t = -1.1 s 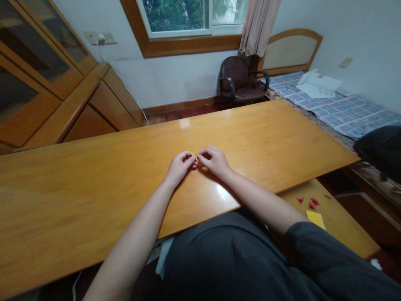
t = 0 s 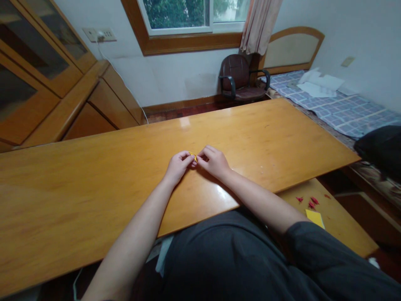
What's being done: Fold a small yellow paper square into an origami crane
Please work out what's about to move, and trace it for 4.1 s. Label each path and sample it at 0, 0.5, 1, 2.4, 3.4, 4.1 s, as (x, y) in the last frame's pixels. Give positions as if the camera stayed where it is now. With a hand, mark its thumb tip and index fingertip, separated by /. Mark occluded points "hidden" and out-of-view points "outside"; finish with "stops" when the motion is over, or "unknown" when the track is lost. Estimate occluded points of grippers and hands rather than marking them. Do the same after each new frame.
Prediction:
right hand: (198, 157)/(200, 161) (196, 158)/(195, 158) (195, 161)/(192, 157) (198, 158)/(194, 156) (199, 156)/(200, 144) (201, 153)/(204, 142)

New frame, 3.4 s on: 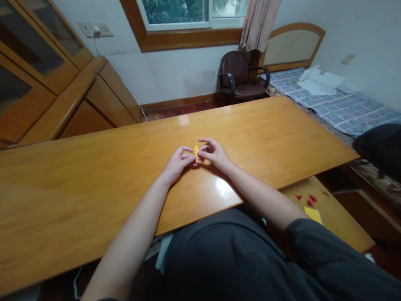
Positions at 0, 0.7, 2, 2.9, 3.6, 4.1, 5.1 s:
right hand: (198, 154)/(199, 142) (201, 151)/(203, 140) (195, 158)/(195, 157) (197, 155)/(197, 157) (197, 154)/(197, 154) (196, 157)/(196, 157) (197, 155)/(197, 153)

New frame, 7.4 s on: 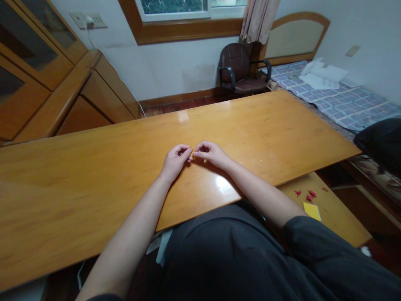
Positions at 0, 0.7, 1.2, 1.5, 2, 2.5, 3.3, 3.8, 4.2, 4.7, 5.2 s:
right hand: (193, 155)/(196, 154) (194, 155)/(195, 152) (195, 153)/(194, 151) stops

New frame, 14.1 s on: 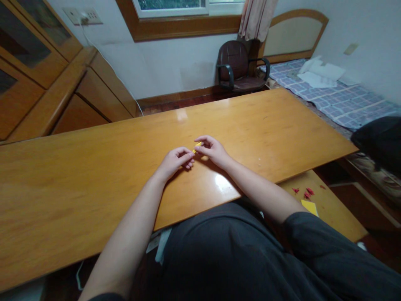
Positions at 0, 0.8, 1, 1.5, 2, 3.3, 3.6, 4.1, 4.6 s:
folded yellow paper: (197, 147) (194, 147) (194, 147) (194, 150) (193, 150) (192, 151) (192, 151) (195, 154) (194, 155)

